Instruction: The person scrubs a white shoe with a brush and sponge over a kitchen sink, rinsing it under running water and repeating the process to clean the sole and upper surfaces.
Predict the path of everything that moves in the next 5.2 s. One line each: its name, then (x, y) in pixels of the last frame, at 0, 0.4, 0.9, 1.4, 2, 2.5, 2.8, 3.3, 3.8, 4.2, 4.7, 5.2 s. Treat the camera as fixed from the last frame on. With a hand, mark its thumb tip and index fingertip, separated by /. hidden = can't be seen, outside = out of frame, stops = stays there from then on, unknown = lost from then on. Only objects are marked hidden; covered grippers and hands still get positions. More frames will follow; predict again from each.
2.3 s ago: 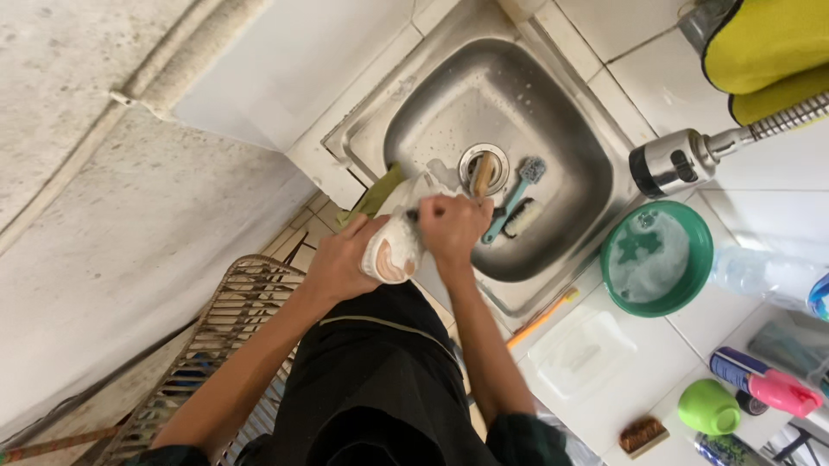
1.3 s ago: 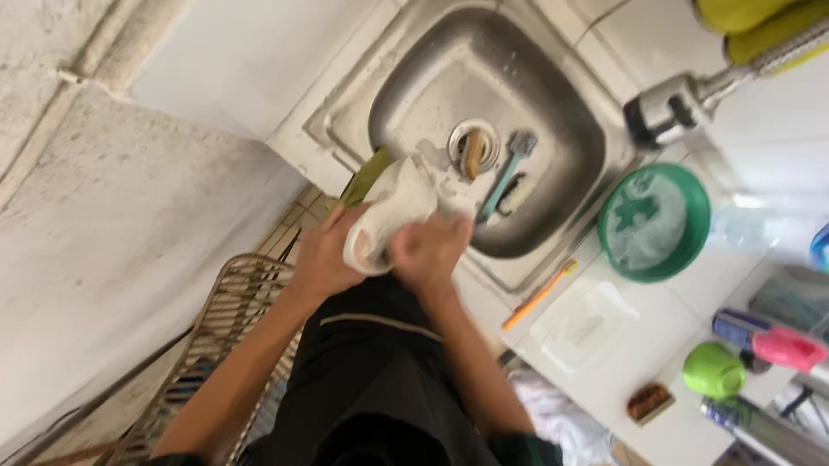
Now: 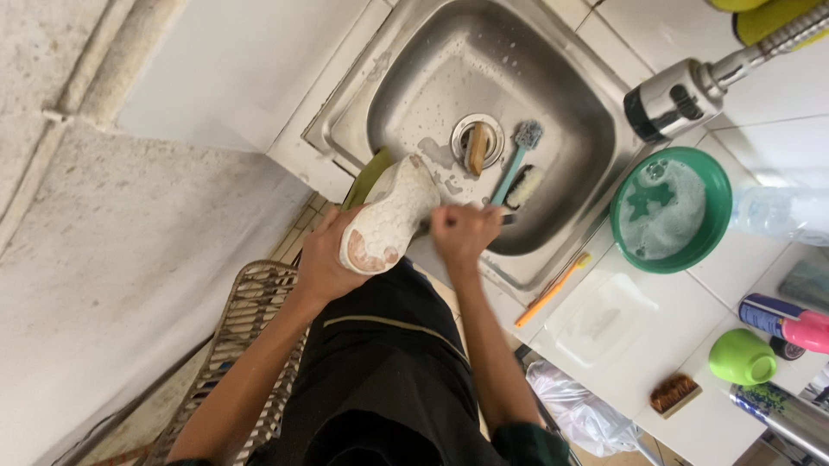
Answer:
white shoe with orange sole patches: (391, 216) (360, 240) (351, 251) (347, 250) (363, 241) (357, 248) (357, 240) (358, 233) (356, 232) (365, 228) (363, 230) (362, 222)
thin black-handled brush: (466, 223) (427, 245) (435, 181) (392, 227) (438, 162) (415, 184) (433, 167) (442, 169) (445, 199) (460, 186) (434, 227) (461, 188)
left hand: (390, 264)/(369, 217) (359, 303)/(339, 235) (348, 313)/(329, 251) (353, 304)/(337, 242) (357, 300)/(342, 238) (359, 302)/(345, 243) (350, 293)/(337, 235) (351, 289)/(333, 237) (349, 287)/(327, 241) (360, 285)/(338, 241) (366, 284)/(340, 240) (358, 277)/(335, 242)
right hand: (447, 214)/(445, 232) (403, 237)/(401, 265) (422, 176)/(418, 198) (365, 224)/(376, 252) (418, 159)/(414, 186) (389, 186)/(400, 211) (407, 168)/(414, 189) (429, 162)/(428, 194) (425, 198)/(430, 221) (449, 177)/(446, 203) (412, 224)/(414, 246) (448, 179)/(442, 199)

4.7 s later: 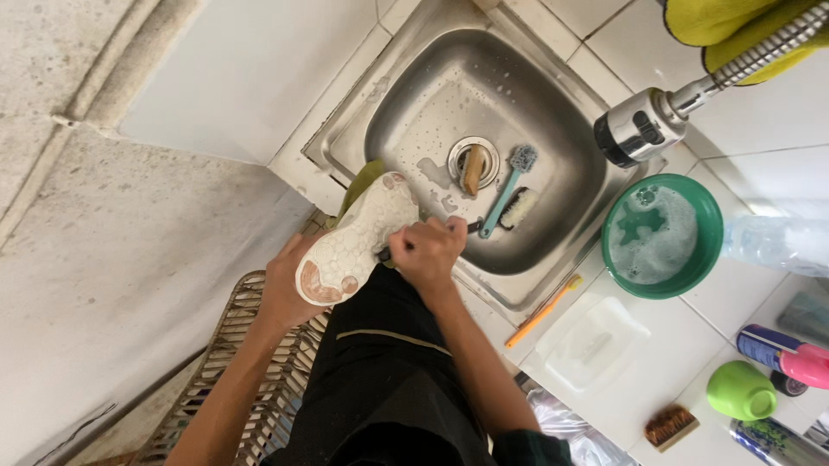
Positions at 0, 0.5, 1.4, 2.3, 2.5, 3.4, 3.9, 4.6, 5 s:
white shoe with orange sole patches: (358, 239) (358, 233) (370, 225) (384, 232) (391, 228) (393, 238) (388, 235) (390, 240) (382, 250)
thin black-handled brush: (427, 241) (457, 204) (424, 246) (435, 280) (435, 273) (444, 267) (437, 263) (446, 279) (446, 217)
left hand: (357, 293)/(335, 249) (350, 286)/(330, 251) (373, 280)/(346, 237) (383, 280)/(367, 227) (386, 286)/(378, 229) (389, 282)/(379, 234) (387, 287)/(372, 231) (384, 289)/(369, 236) (375, 295)/(361, 251)
right hand: (407, 237)/(408, 258) (444, 195)/(437, 214) (403, 237)/(402, 261) (420, 265)/(421, 300) (411, 263)/(411, 296) (414, 258)/(423, 293) (412, 257)/(419, 286) (423, 269)/(429, 302) (431, 210)/(426, 233)

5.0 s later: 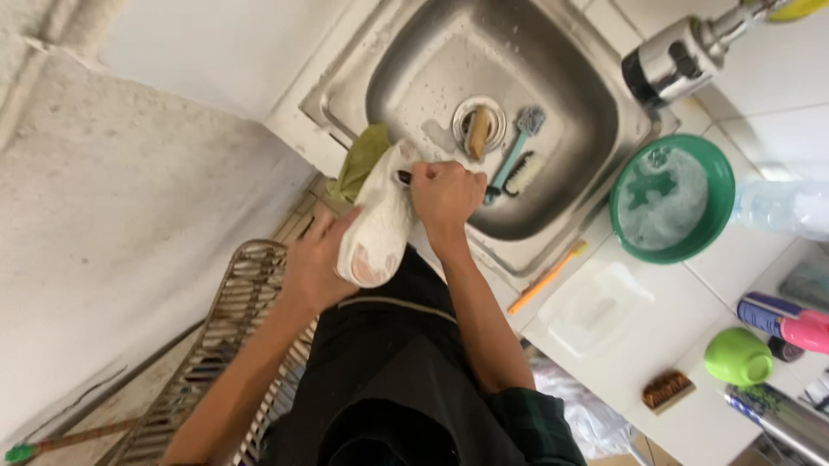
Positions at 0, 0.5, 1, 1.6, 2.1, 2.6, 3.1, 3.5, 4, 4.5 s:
white shoe with orange sole patches: (381, 217) (358, 237) (355, 235) (343, 235) (335, 216) (338, 214) (339, 209) (341, 216) (326, 187) (322, 195)
thin black-handled brush: (447, 184) (426, 171) (411, 165) (422, 136) (445, 155) (434, 130) (420, 126) (420, 117) (443, 153) (416, 146)
left hand: (375, 265)/(360, 219) (347, 284)/(337, 238) (349, 267)/(343, 227) (331, 264)/(321, 233) (322, 247)/(313, 220) (314, 242)/(305, 222) (324, 258)/(311, 202) (322, 265)/(311, 216) (328, 228)/(290, 197) (302, 242)/(307, 219)
right hand: (431, 176)/(426, 200) (404, 173)/(406, 198) (380, 167)/(384, 186) (397, 139)/(402, 160) (429, 145)/(429, 167) (410, 148)/(422, 164) (403, 134)/(402, 161) (395, 132)/(400, 154) (418, 166)/(427, 184) (400, 143)/(406, 165)

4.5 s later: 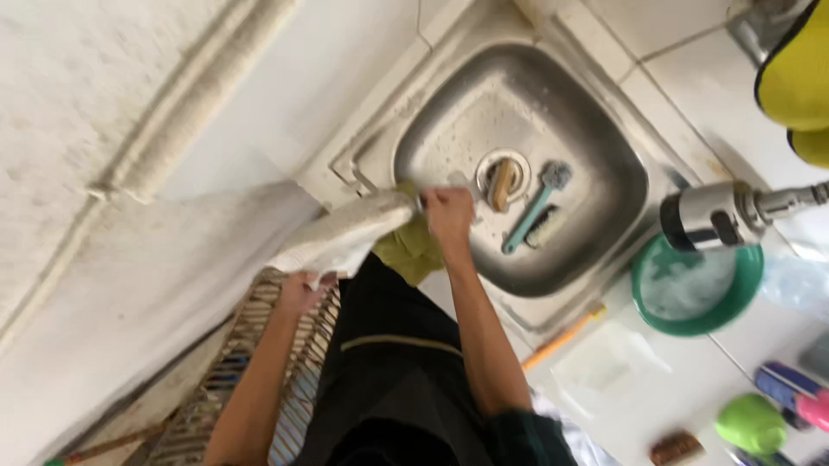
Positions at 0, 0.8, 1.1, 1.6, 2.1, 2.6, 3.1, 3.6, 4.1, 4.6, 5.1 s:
white shoe with orange sole patches: (345, 236) (467, 219) (505, 225) (532, 154) (528, 156) (533, 158) (526, 166) (525, 159) (521, 132) (511, 150) (507, 162)
thin black-handled brush: (443, 205) (489, 217) (506, 222) stops
left hand: (324, 282)/(330, 259) (422, 261)/(464, 193) (468, 237)/(521, 217) (490, 169)/(517, 152) (493, 150)/(534, 143) (500, 150)/(545, 150) (488, 150)/(539, 153) (479, 140)/(537, 144) (467, 113)/(527, 108) (472, 151)/(517, 146) (474, 161)/(524, 155)
right hand: (426, 193)/(430, 216) (619, 175)/(637, 159) (720, 100)/(709, 90) (594, 160)/(573, 174) (630, 182)/(604, 228) (639, 184)/(640, 228) (606, 171)/(567, 161) (581, 172)/(549, 155) (569, 176)/(542, 165) (598, 171)/(569, 182) (582, 185)/(562, 169)

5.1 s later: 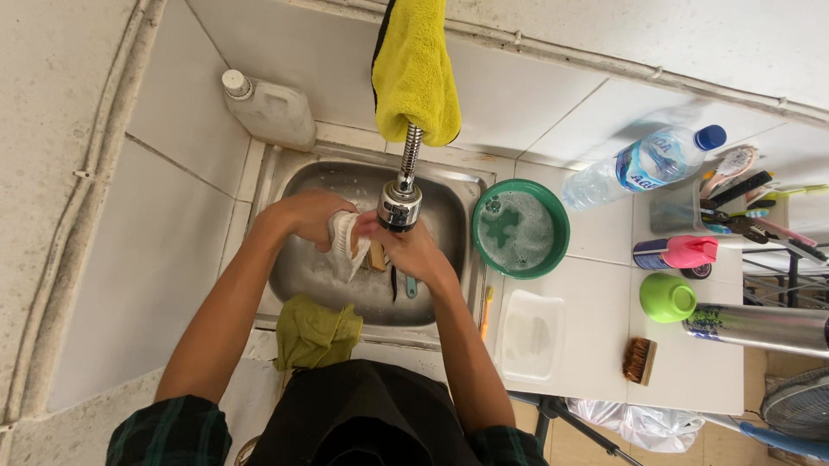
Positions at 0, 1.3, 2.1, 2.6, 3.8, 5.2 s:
white shoe with orange sole patches: (347, 243) (276, 313) (279, 322) (289, 318) (292, 319) (290, 312)
light wooden scrub brush: (377, 254) (383, 250) (383, 251) (375, 223) (393, 242) (370, 240)
left hand: (321, 258)/(358, 231) (253, 363)/(241, 298) (270, 359)/(267, 304) (280, 350)/(284, 299) (280, 349)/(288, 299) (274, 352)/(266, 291)
right hand: (377, 230)/(357, 230) (383, 229)/(383, 232) (398, 219)/(384, 244) (360, 209)/(365, 211) (420, 222)/(395, 205) (371, 220)/(368, 247)

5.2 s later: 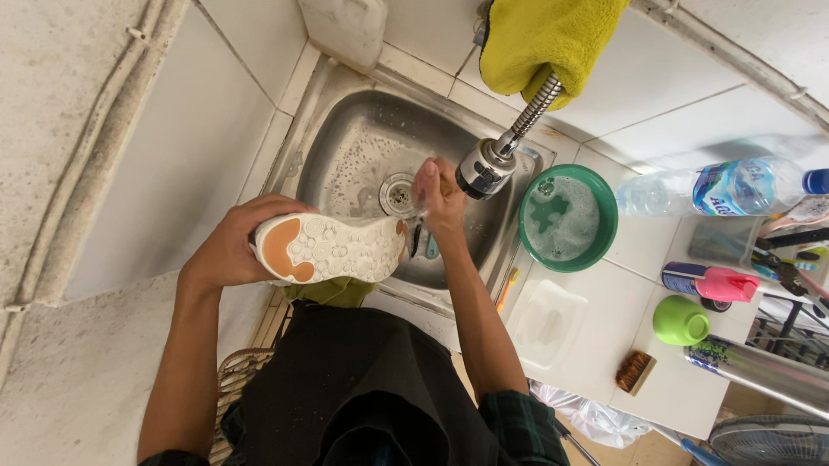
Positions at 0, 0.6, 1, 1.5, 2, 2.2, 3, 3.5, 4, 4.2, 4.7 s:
white shoe with orange sole patches: (330, 247) (332, 250) (332, 252) (334, 252) (337, 254) (340, 254) (355, 256) (373, 240) (380, 234) (386, 223) (397, 224)
light wooden scrub brush: (429, 192) (435, 204) (433, 198) (441, 205) (446, 199) (440, 202) (468, 208) (499, 159) (532, 105) (466, 211) (544, 207)
left hand: (307, 284)/(310, 218) (307, 284)/(318, 225) (305, 282)/(320, 227) (314, 282)/(328, 227) (317, 283)/(334, 231) (321, 282)/(338, 231) (346, 286)/(358, 232) (365, 275)/(388, 221) (376, 263)/(395, 214) (376, 252)/(387, 201) (390, 254)/(381, 200)
right hand: (433, 170)/(420, 198) (473, 165)/(465, 182) (480, 164)/(464, 173) (498, 160)/(470, 186) (436, 157)/(436, 189) (451, 163)/(447, 162) (458, 198)/(466, 194) (460, 144)/(476, 123) (527, 94)/(533, 82) (460, 197)/(466, 193) (530, 205)/(562, 189)

